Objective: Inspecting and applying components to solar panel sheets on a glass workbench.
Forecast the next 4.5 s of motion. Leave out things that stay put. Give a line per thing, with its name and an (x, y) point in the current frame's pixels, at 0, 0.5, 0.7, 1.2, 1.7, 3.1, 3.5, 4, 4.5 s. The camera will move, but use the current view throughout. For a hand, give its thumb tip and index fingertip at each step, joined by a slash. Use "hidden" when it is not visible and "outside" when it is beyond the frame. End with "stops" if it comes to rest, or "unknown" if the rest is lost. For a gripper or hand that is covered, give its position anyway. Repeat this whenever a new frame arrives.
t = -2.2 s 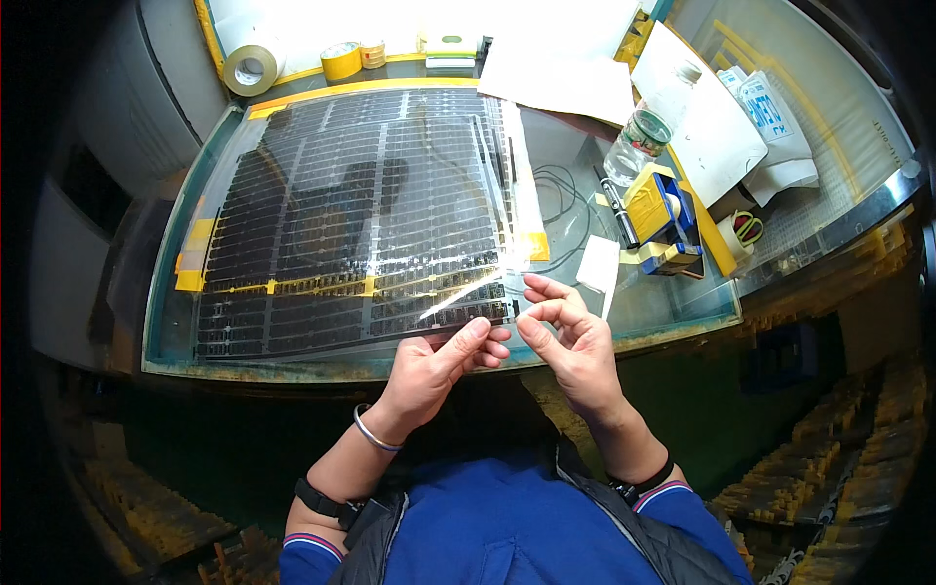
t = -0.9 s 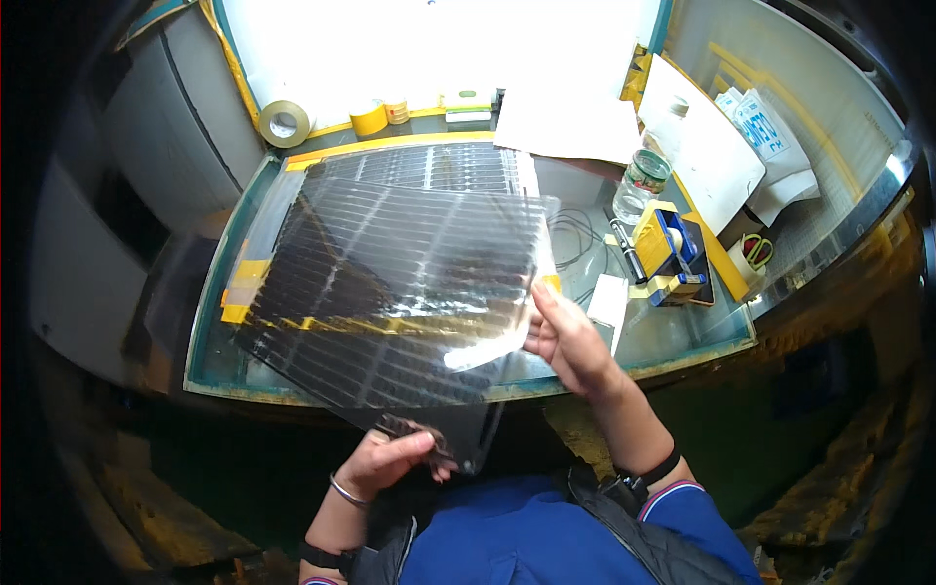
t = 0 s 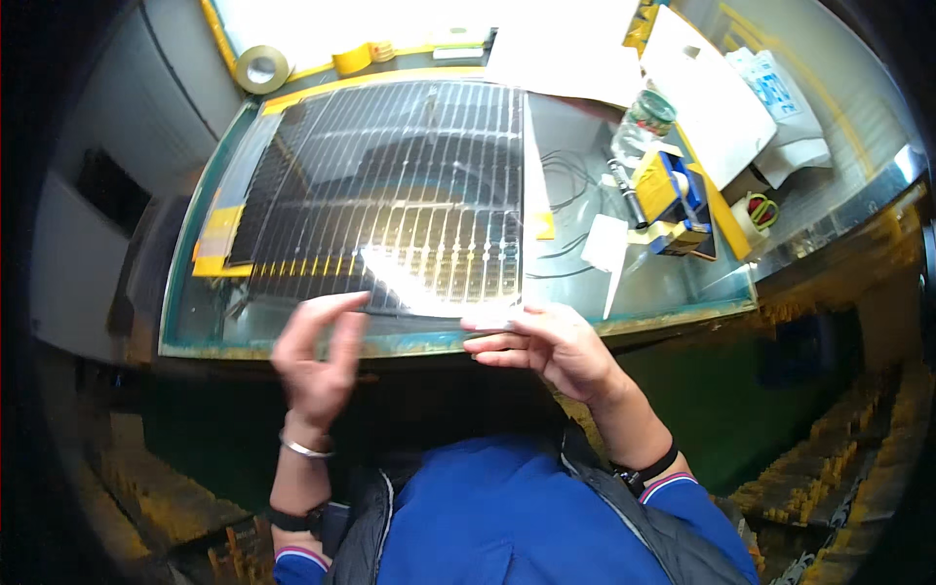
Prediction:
clear film sheet with black panel pattern: (398, 190) (385, 195) (383, 194) (385, 202) (386, 207) (383, 213) stops
left hand: (351, 318)/(350, 295) (477, 342)/(480, 332) (469, 346)/(478, 336) (476, 366)/(486, 354) (474, 378)/(483, 366) (483, 364)/(478, 335) (477, 364)/(472, 354) (471, 362)/(471, 361) (470, 363)/(466, 363)
right hand: (521, 304)/(486, 308) (510, 326)/(489, 315) (512, 321)/(496, 307) (510, 323)/(509, 299) (509, 325)/(511, 301) (499, 343)/(511, 320) stops

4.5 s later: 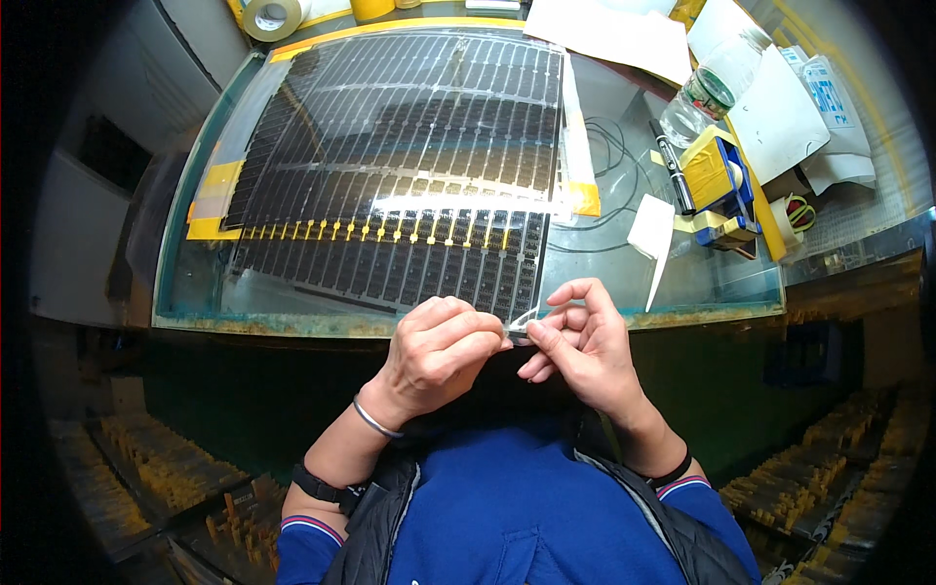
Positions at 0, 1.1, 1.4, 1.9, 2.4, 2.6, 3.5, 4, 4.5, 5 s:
clear film sheet with black panel pattern: (407, 167) (407, 171) (405, 175) (363, 157) (290, 144) (233, 155) (183, 258) (121, 258) hidden hidden
clear film sheet with black panel pattern: hidden hidden hidden (433, 128) (433, 128) (433, 128) (433, 128) (433, 128) (402, 132) (392, 128)
left hand: (497, 343)/(494, 344) (470, 364)/(497, 365) (453, 324)/(487, 338) (269, 315)/(272, 292) (202, 308)/(201, 289) (167, 339)/(164, 323) (224, 336)/(216, 339) (216, 216)/(212, 198) (450, 247)/(449, 217) (425, 219)/(437, 201)
right hand: (534, 324)/(549, 300) (543, 333)/(549, 308) (552, 337)/(554, 315) (573, 320)/(578, 299) (568, 277)/(576, 256) (568, 277)/(577, 257) (610, 262)/(617, 248) (592, 266)/(595, 254) (565, 286)/(564, 273) (573, 288)/(566, 274)

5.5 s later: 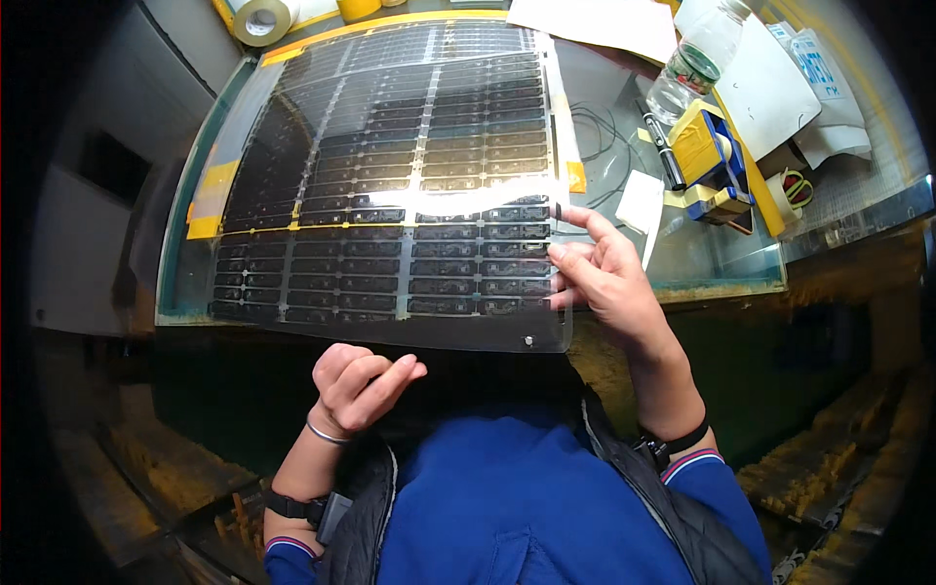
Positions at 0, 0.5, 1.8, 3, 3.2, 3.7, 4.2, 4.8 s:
clear film sheet with black panel pattern: (395, 197) (401, 196) (381, 190) stops
white-handled craft knife: (651, 241) (651, 241) (683, 279) (592, 338) (592, 337) (587, 344) (575, 311) (565, 320)
left hand: (414, 363)/(409, 357) (271, 327)/(315, 336) (501, 329)/(502, 278) (500, 328)/(503, 283) (500, 329)/(505, 281) (495, 326)/(503, 287) (501, 297)/(502, 280) (503, 285)/(502, 275)
right hand: (552, 247)/(547, 216) (562, 254)/(560, 216) (684, 261)/(671, 224) (550, 314)/(546, 301) (550, 315)/(547, 303) (546, 315)/(544, 307) (546, 270)/(542, 250) (540, 280)/(539, 255)

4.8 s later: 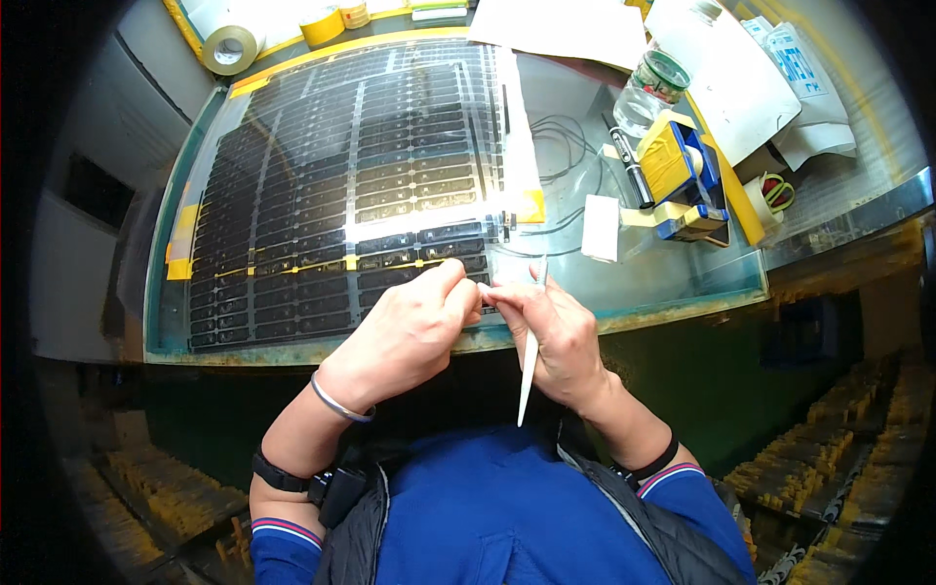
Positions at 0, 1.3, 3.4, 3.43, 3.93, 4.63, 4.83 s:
clear film sheet with black panel pattern: (344, 216) (303, 223) (309, 189) stops
white-handled craft knife: (532, 344) (530, 335) (614, 218) stops
folded white wipe: (601, 228) (601, 228) (605, 251) (604, 261) (763, 61) (708, 20) (767, 47)
clear plastic bottle with green label: (661, 75) (661, 75) (661, 75) (661, 75) (661, 75) (663, 81) outside
left hand: (464, 317)/(461, 307) (461, 338)/(466, 315) (461, 330)/(459, 320) (462, 327)/(456, 318) (471, 321)/(477, 321) (478, 322)/(480, 313) (472, 323)/(471, 315)
right hand: (501, 310)/(496, 286) (494, 318)/(499, 313) (578, 280)/(605, 234) (582, 295)/(606, 249) (757, 68)/(758, 47) (687, 14)/(706, 6) (775, 36)/(767, 41)

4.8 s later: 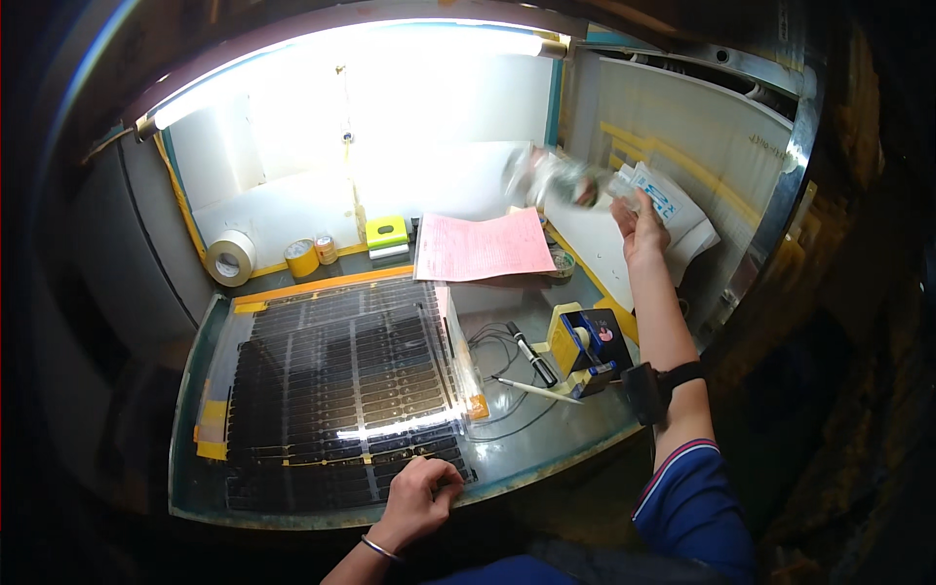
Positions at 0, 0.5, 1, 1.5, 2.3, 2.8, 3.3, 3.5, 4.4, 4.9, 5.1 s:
clear film sheet with black panel pattern: (339, 407) (339, 407) (339, 407) (339, 407) (352, 424) (349, 425) (343, 421) stops
white-handled craft knife: (535, 390) (535, 390) (535, 390) (535, 390) (535, 390) (535, 390) (535, 390) (535, 390) (535, 390) (527, 369) (535, 378)
folded white wipe: (629, 199) (611, 189) (584, 214) (473, 481) (461, 490) (456, 484) (480, 485) (462, 485) (531, 446) stops
clear plastic bottle with green label: (567, 181) (562, 240) (546, 276) stops
left hand: (456, 489)/(454, 483) (449, 490)/(455, 486) (420, 490)/(426, 481) (432, 502)/(434, 497) (429, 498)/(431, 497) (426, 497)/(429, 496) (425, 495)/(428, 494) (429, 497)/(432, 490) (424, 487)/(425, 485) (487, 510)/(490, 504) (496, 500)/(498, 496)
right hand: (630, 187)/(629, 192) (591, 190)/(605, 175) (577, 220)/(570, 203) (494, 485)/(466, 475) (477, 505)/(460, 495) (478, 496)/(462, 487) (490, 493)/(482, 487) (472, 492)/(465, 487) (527, 435)/(537, 421) (541, 386)/(539, 373) (552, 397)/(544, 378)

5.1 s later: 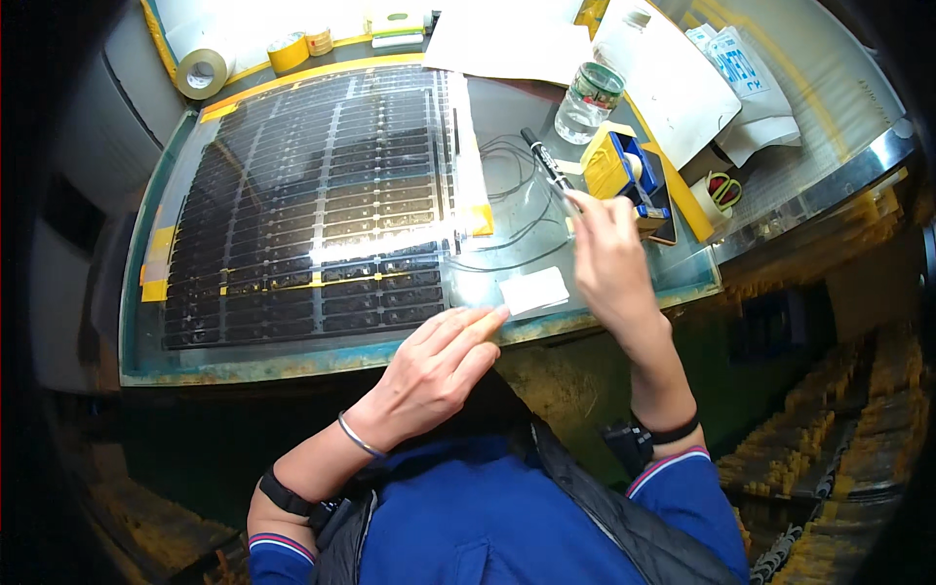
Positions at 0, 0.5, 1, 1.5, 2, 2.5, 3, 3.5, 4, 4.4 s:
white-handled craft knife: (567, 202) (568, 309) (568, 316) (564, 314) (606, 323) (571, 264) (569, 197) (527, 254) stops
folded white wipe: (534, 291) (540, 289) (539, 291) (540, 292) (540, 292) (525, 278) (522, 189) stops
left hand: (484, 358)/(488, 354) (489, 330)/(494, 324) (486, 327)/(497, 319) (487, 327)/(506, 308) (487, 327)/(497, 321) (421, 349)/(427, 341) (420, 375)/(422, 368) (433, 369)/(447, 384) (428, 361)/(459, 390) (427, 384)/(443, 377)
right hand: (583, 234)/(579, 205) (570, 320)/(564, 300) (585, 332)/(573, 316) (568, 316)/(567, 306) (613, 328)/(613, 314) (550, 267)/(567, 259) (571, 224)/(578, 191) (454, 381)/(437, 358) (442, 371)/(445, 366) (447, 364)/(418, 349)

